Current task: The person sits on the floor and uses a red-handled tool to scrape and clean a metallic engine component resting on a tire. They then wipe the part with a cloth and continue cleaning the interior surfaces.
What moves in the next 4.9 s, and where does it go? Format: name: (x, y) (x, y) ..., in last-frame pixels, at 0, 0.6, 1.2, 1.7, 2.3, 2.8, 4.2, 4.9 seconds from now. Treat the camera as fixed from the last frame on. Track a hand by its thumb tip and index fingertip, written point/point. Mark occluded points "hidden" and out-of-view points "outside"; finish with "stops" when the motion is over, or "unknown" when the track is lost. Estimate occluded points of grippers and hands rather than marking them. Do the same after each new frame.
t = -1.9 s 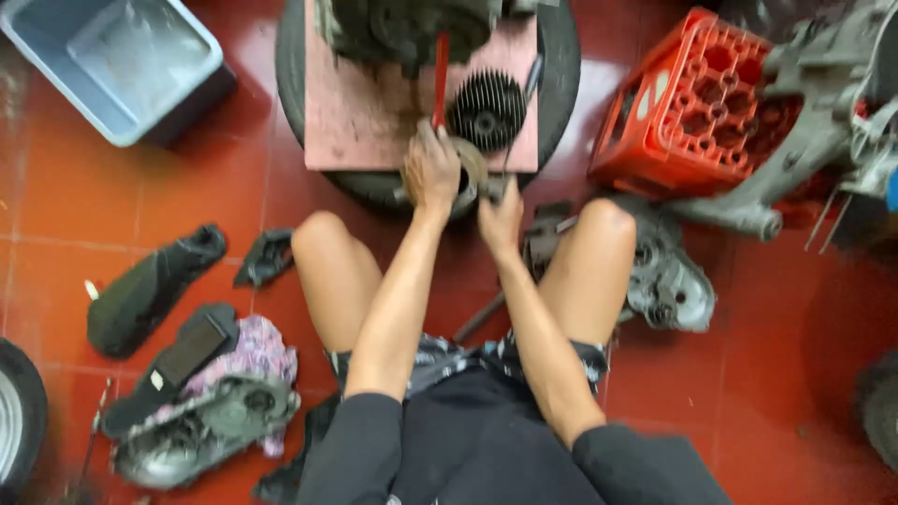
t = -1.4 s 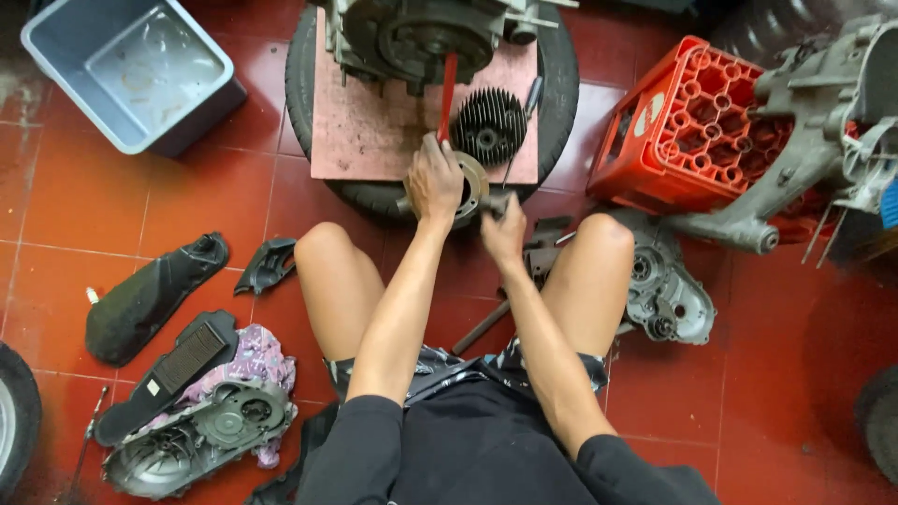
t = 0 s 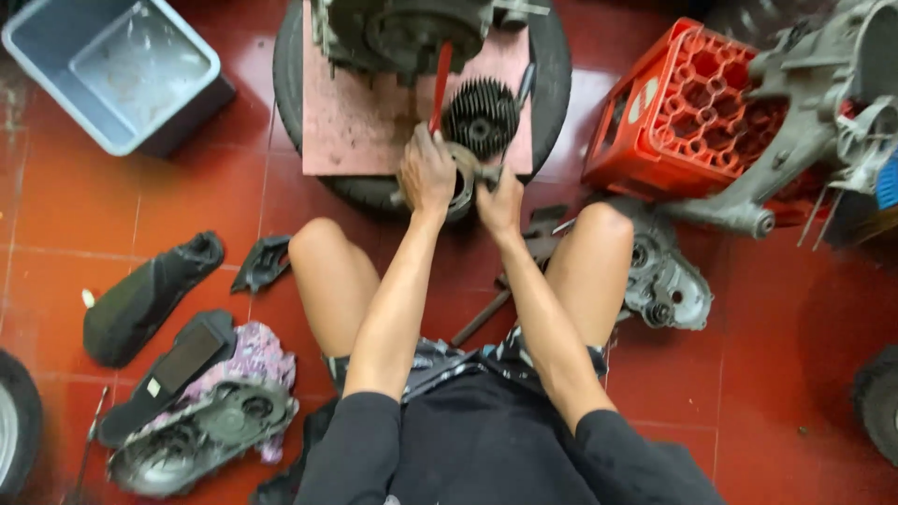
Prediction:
red-handled tool: (441, 87) (441, 86) (435, 90) (440, 91) (438, 89) (436, 87) (422, 85) (422, 91)
short gray metal hand tool: (487, 175) (488, 184) (480, 202) (485, 174) (485, 185) (483, 182) (475, 165) (469, 165)
right hand: (477, 178)/(486, 171) (478, 190)/(485, 181) (469, 208)/(478, 202) (474, 180)/(485, 170) (478, 192)/(482, 179) (470, 186)/(479, 178) (473, 180)/(481, 163) (468, 183)/(472, 149)

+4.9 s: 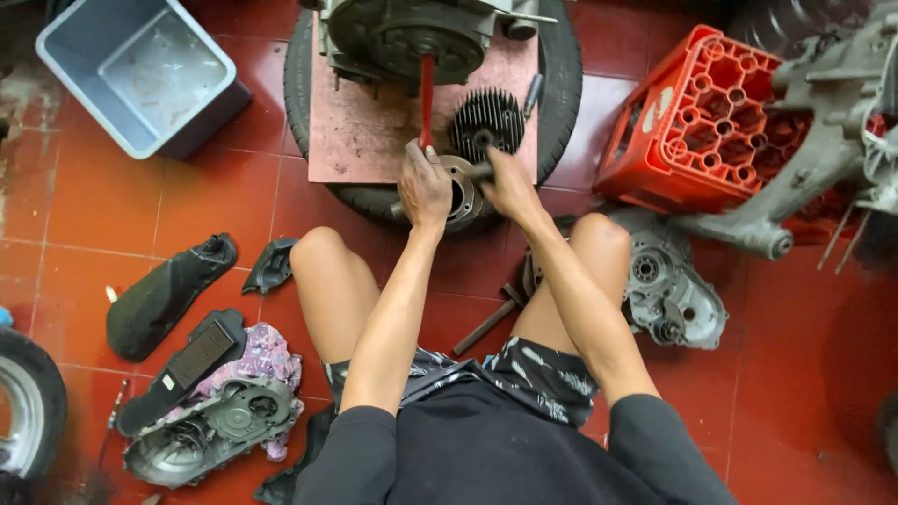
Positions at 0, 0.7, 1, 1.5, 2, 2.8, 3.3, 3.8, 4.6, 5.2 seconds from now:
short gray metal hand tool: (478, 171) (471, 159) (463, 153) (465, 155) (460, 149) (472, 151) (460, 159) (487, 182) (491, 199) (495, 190)
right hand: (478, 189)/(482, 155) (474, 173)/(479, 147) (470, 166)/(470, 146) (472, 167)/(473, 149) (469, 165)/(469, 142) (466, 165)/(478, 149) (468, 170)/(471, 152) (480, 197)/(489, 182) (476, 205)/(482, 198) (481, 195)/(487, 187)

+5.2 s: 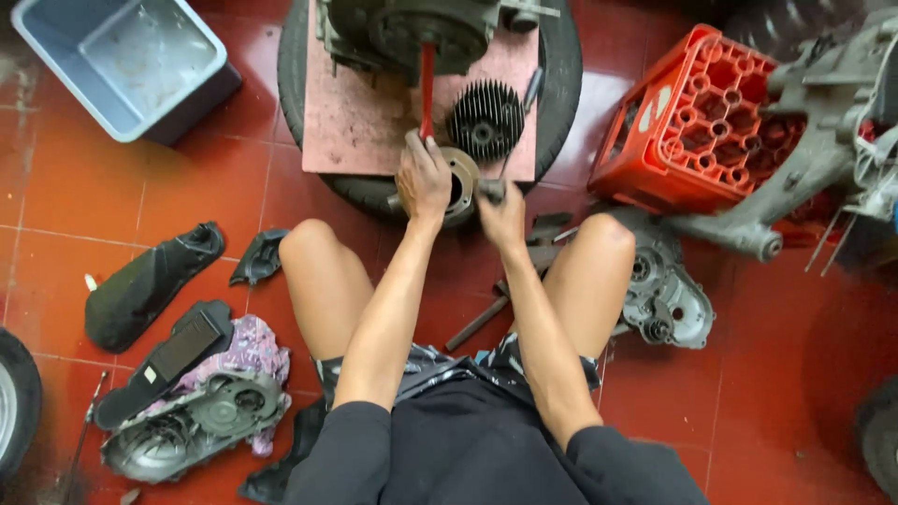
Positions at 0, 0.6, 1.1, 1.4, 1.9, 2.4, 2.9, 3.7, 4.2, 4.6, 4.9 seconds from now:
short gray metal hand tool: (490, 189) (492, 186) (489, 194) (490, 194) (497, 181) (491, 196) (499, 191) (486, 209) (482, 209) (486, 211) (489, 205)
right hand: (476, 193)/(482, 186) (477, 191)/(484, 184) (476, 200)/(481, 191) (473, 202)/(480, 194) (480, 183)/(486, 177) (475, 201)/(483, 194) (483, 195)/(489, 186) (474, 214)/(482, 209) (469, 215)/(475, 210) (470, 210)/(476, 209) (480, 213)/(476, 209)

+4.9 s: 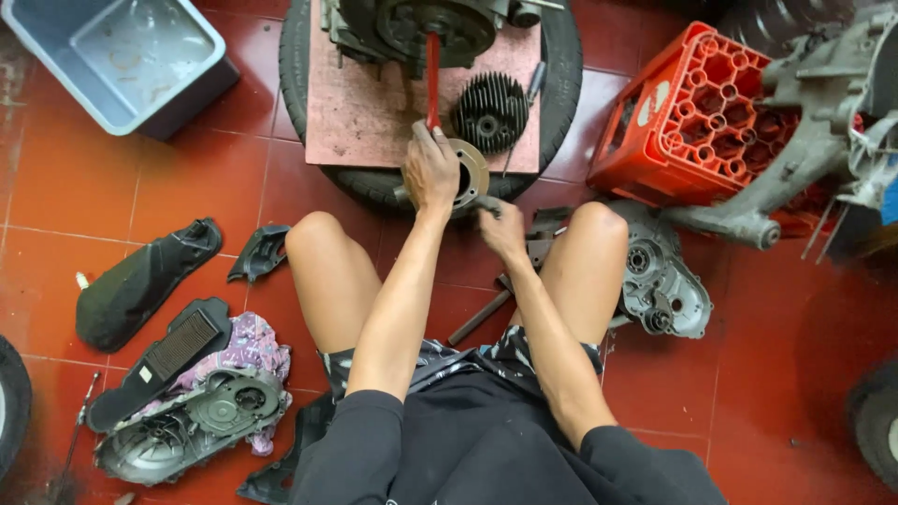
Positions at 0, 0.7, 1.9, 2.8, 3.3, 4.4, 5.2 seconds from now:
red-handled tool: (432, 81) (436, 84) (428, 86) (432, 87) (442, 74) (459, 85) (431, 78)
short gray metal hand tool: (487, 205) (481, 210) (489, 180) (477, 182) (485, 175) (491, 173) (487, 190)
right hand: (477, 212)/(474, 209) (474, 214)/(471, 205) (478, 184)/(478, 182) (481, 194)/(487, 192) (483, 184)/(495, 180) (495, 184)/(489, 178) (480, 195)/(485, 192)

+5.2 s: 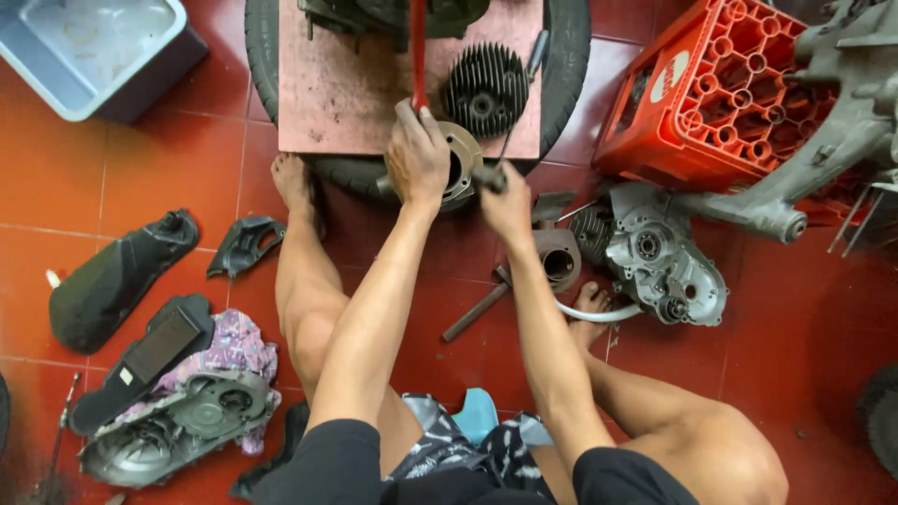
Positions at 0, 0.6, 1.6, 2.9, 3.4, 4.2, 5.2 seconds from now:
short gray metal hand tool: (488, 177) (492, 161) (500, 202) (479, 178) (477, 188) (477, 168) (477, 167)
right hand: (481, 183)/(487, 180) (478, 160)/(494, 156) (485, 189)/(493, 199) (464, 170)/(478, 172) (468, 183)/(480, 174) (466, 169)/(481, 162) (468, 169)/(480, 163)

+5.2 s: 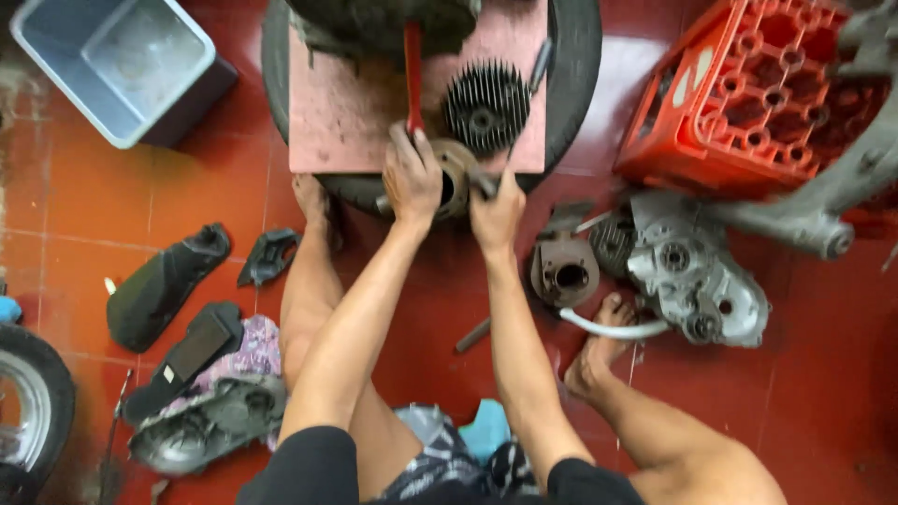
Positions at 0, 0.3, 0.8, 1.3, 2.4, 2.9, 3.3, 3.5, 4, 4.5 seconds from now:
short gray metal hand tool: (481, 182) (483, 194) (476, 190) (474, 210) (477, 203) (478, 204) (479, 203) (479, 176) (479, 205) (479, 200)
right hand: (473, 185)/(484, 179) (473, 193)/(487, 186) (467, 193)/(482, 177) (465, 209)/(475, 207) (468, 203)/(478, 199) (469, 206)/(478, 203) (470, 205)/(480, 200) (468, 176)/(478, 172) (471, 206)/(481, 197) (471, 201)/(481, 197)

